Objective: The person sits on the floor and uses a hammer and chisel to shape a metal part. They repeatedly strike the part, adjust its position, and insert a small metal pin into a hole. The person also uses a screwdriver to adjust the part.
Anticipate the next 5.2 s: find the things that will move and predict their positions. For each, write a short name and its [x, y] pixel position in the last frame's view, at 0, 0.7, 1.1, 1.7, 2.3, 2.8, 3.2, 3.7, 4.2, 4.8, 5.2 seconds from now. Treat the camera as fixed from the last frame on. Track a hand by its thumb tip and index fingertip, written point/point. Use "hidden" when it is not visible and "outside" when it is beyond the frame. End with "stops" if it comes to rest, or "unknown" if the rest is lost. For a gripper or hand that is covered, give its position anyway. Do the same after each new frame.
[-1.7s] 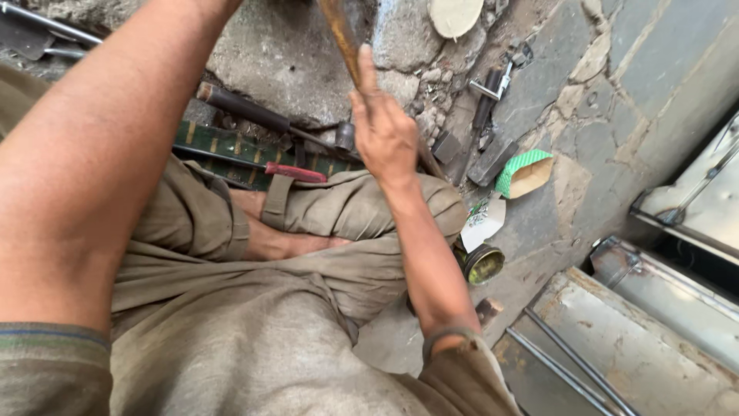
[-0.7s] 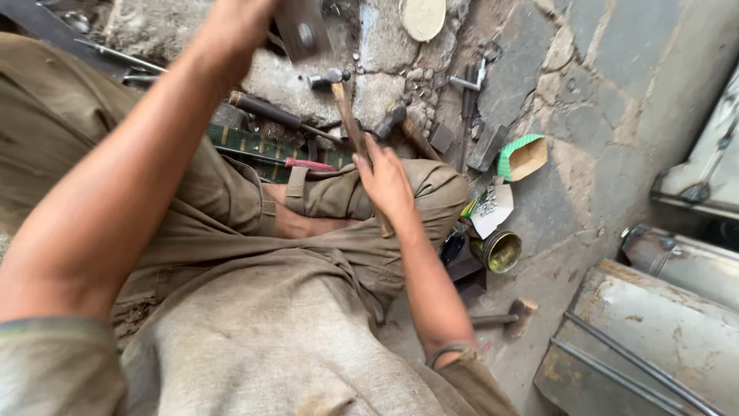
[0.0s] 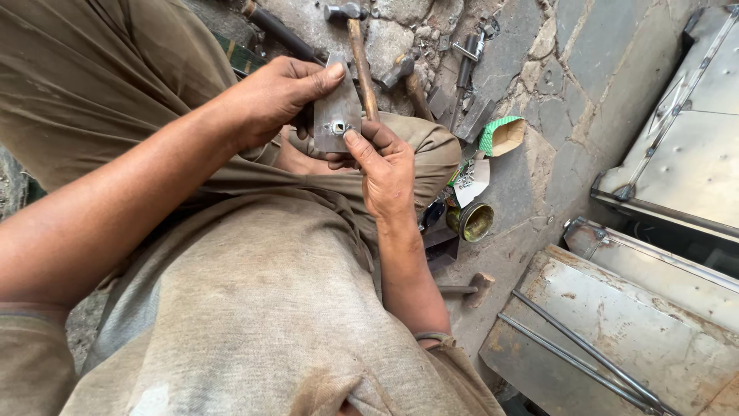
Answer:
metal lock plate: [337, 107] [222, 57] [144, 46] [141, 80] [78, 100] [139, 104] [291, 124] [264, 112] [269, 95] [288, 110] [290, 109]
small metal screw pin: hidden hidden hidden hidden hidden [507, 200] [344, 115] [274, 80] [285, 86] [297, 95] [305, 101]
left hand: [340, 70]/[348, 99] [217, 40]/[226, 28] [147, 31]/[164, 24] [134, 60]/[146, 52] [88, 76]/[101, 71] [146, 74]/[164, 78] [281, 113]/[299, 94] [248, 103]/[276, 83] [279, 120]/[276, 68] [293, 139]/[287, 76] [291, 141]/[292, 77]
right hand: [352, 136]/[347, 126] [389, 141]/[395, 130] [466, 220]/[470, 217] unknown

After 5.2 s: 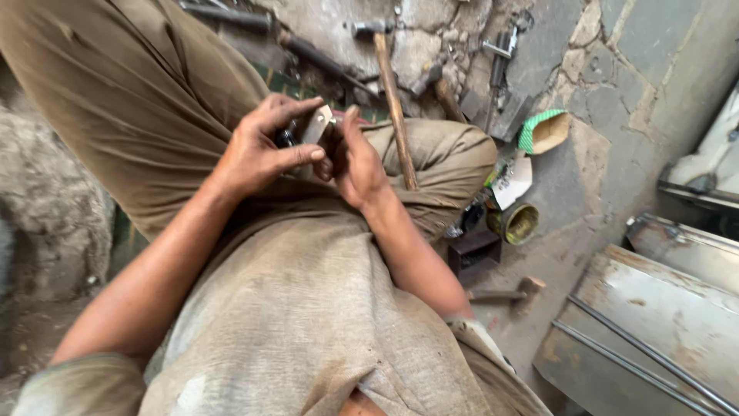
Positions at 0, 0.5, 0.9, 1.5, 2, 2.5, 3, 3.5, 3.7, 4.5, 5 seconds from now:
metal lock plate: [320, 127] [301, 112] [300, 104] [299, 106] [298, 107] [291, 121] [288, 128] [293, 126] [289, 122] [296, 117] [299, 110]
small metal screw pin: [333, 119] [318, 99] [312, 96] [309, 97] [303, 100] [296, 111] [289, 117] [295, 117] [293, 115] [297, 100] [292, 96]
left hand: [322, 156]/[320, 100] [309, 130]/[309, 76] [304, 122]/[301, 81] [294, 111]/[296, 89] [295, 115]/[288, 81] [288, 125]/[285, 100] [283, 133]/[276, 108] [286, 131]/[282, 109] [286, 129]/[282, 110] [291, 116]/[290, 97] [292, 112]/[288, 96]
right hand: [347, 112]/[323, 132] [334, 103]/[317, 112] [329, 103]/[315, 102] [325, 94]/[311, 115] [324, 93]/[310, 114] [317, 104]/[303, 122] [312, 114]/[291, 137] [313, 108]/[298, 127] [311, 109]/[302, 137] [307, 113]/[296, 116] [315, 93]/[301, 116]

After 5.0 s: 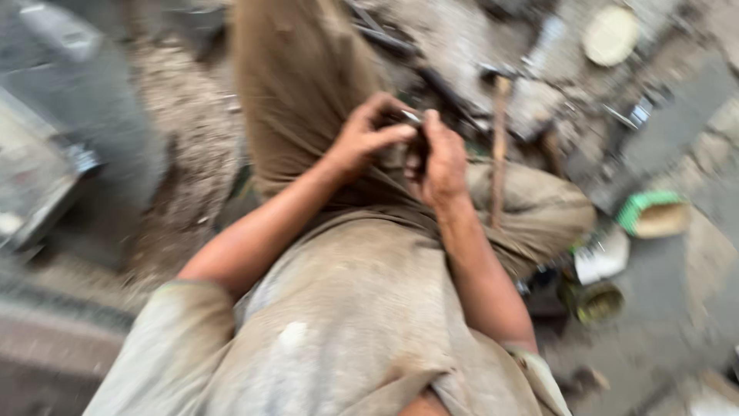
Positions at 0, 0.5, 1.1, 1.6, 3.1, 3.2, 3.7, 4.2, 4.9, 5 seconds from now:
metal lock plate: [413, 129] [413, 133] [409, 132] [409, 135] [383, 124] stops
small metal screw pin: [412, 117] [411, 122] [409, 121] [408, 122] [386, 127] stops
red-handled screwdriver: [478, 149] [478, 149] [478, 149] [478, 149] [479, 184] [476, 198] [471, 192] [469, 192] [462, 176] [462, 172]
left hand: [407, 130]/[407, 116] [407, 135]/[405, 120] [404, 136]/[404, 120] [405, 138]/[404, 120] [390, 134]/[398, 120] [388, 131]/[391, 123] [391, 133]/[395, 131] [387, 134]/[393, 132] [381, 137]/[383, 128] [384, 131]/[388, 126]
right hand: [433, 118]/[414, 135] [427, 123]/[412, 140] [432, 125]/[418, 144] [424, 131]/[415, 141] [510, 229]/[518, 195] [506, 243]/[508, 212] [509, 241]/[500, 212] [508, 240]/[492, 216] [505, 221]/[514, 185] [498, 225]/[503, 195]

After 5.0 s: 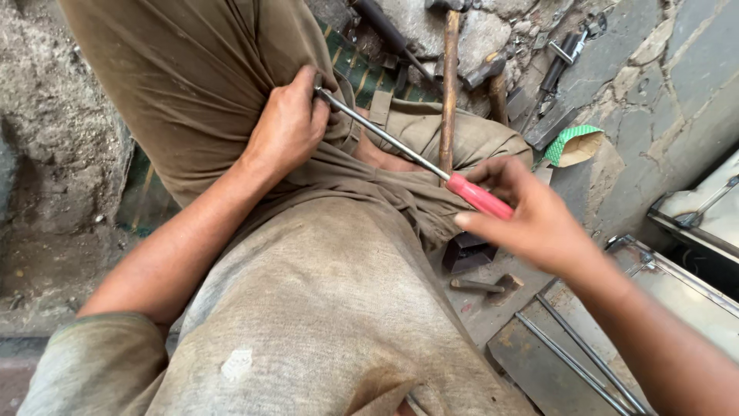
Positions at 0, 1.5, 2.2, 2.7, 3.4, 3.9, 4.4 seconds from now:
metal lock plate: [316, 86] [313, 94] [308, 93] [314, 108] outside outside outside
red-handled screwdriver: [421, 159] [427, 149] [412, 135] [411, 144] [412, 137] stops
hollow metal cylinder: hidden hidden hidden hidden [515, 65] outside outside
left hand: [321, 93]/[325, 85] [322, 94]/[325, 87] [318, 94]/[321, 85] [322, 127]/[318, 95] outside outside outside
right hand: [457, 208]/[460, 172] [474, 180]/[470, 156] [455, 200]/[445, 163] [416, 160]/[418, 148] [483, 54]/[499, 35] outside outside

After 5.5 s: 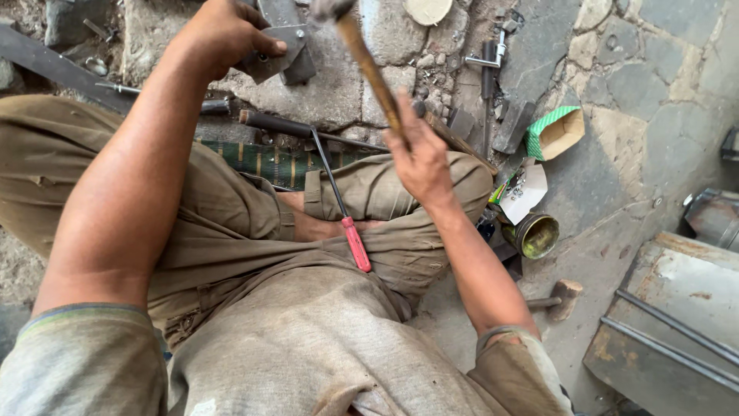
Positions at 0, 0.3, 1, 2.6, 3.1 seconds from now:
wooden-handled ball-peen hammer: [376, 81] [358, 88] [364, 130] [345, 114] [360, 125]
metal lock plate: [277, 52] [277, 54] [254, 15] hidden hidden
left hand: [283, 47]/[274, 32] [283, 48]/[274, 37] [273, 33]/outside unknown
right hand: [389, 131]/[407, 91] [382, 123]/[393, 85] [375, 171]/[382, 135] [380, 124]/[384, 99] [362, 123]/[354, 105]

